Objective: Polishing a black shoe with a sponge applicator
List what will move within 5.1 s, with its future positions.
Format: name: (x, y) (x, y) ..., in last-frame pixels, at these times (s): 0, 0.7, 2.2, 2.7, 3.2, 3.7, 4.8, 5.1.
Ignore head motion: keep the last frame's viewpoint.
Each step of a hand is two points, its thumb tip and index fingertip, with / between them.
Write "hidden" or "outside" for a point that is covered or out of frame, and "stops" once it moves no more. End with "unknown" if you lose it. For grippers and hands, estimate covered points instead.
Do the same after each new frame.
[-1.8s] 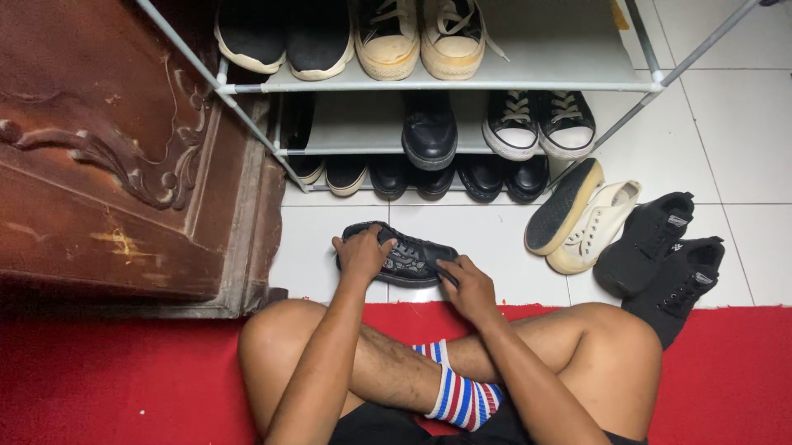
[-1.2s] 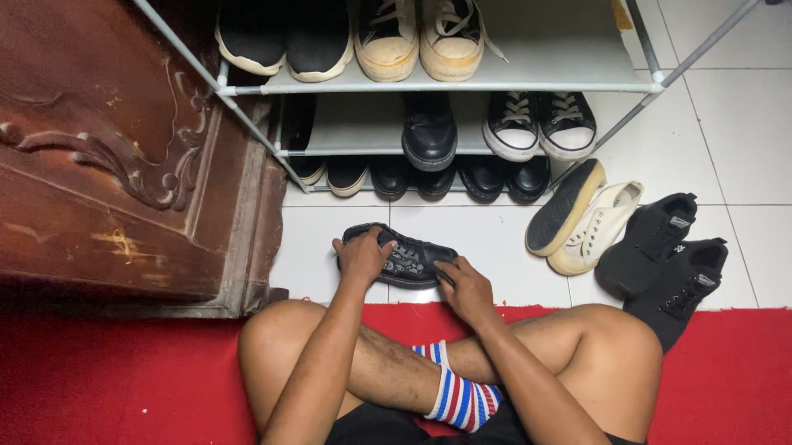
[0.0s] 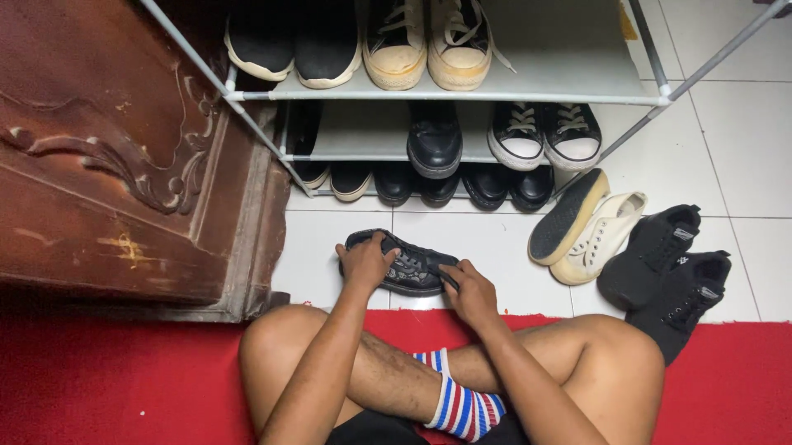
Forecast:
small black sponge applicator: (448, 279) (446, 280) (454, 275) (446, 282) (440, 286) (441, 286) (444, 280) (471, 265)
right hand: (445, 280)/(439, 270) (445, 285)/(442, 274) (453, 282)/(447, 268) (442, 286)/(437, 273) (435, 287)/(431, 277) (433, 286)/(430, 275) (439, 286)/(435, 272) (467, 269)/(468, 258)

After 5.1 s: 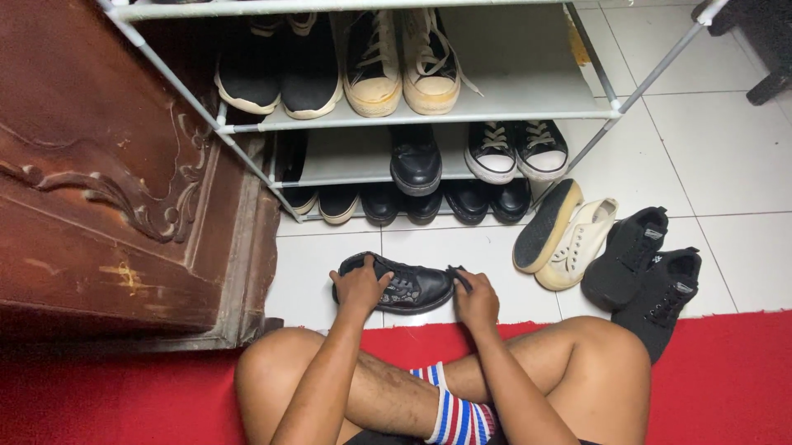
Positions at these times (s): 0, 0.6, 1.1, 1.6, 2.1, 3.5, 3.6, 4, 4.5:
small black sponge applicator: (460, 278) (461, 278) (464, 277) (463, 277) (453, 281) (436, 295) (445, 286) (428, 310) (433, 303)
right hand: (456, 282)/(457, 272) (457, 283)/(457, 271) (459, 278)/(461, 270) (458, 278)/(458, 269) (448, 285)/(447, 273) (431, 297)/(429, 287) (440, 288)/(437, 278) (423, 312)/(417, 300) (427, 306)/(423, 294)

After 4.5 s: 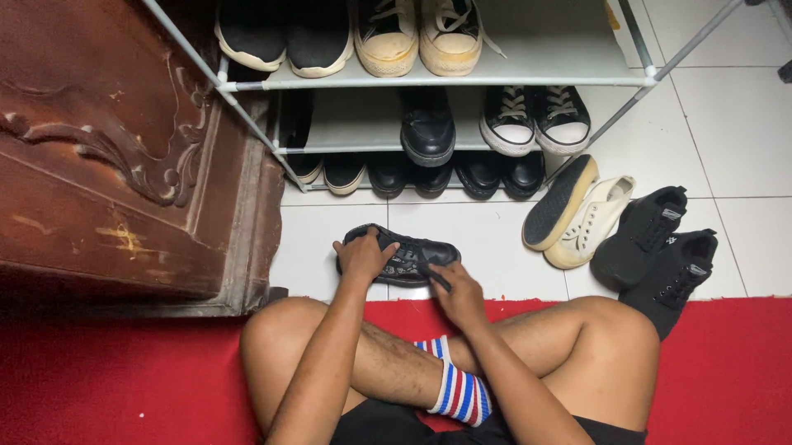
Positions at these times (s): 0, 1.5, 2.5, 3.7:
small black sponge applicator: (438, 278) (461, 259) (461, 263) (485, 238)
left hand: (396, 245)/(377, 234) (376, 240)/(373, 247) (388, 265)/(390, 248) (393, 280)/(397, 240)
right hand: (433, 281)/(429, 269) (456, 263)/(457, 253) (456, 266)/(458, 254) (477, 239)/(479, 226)

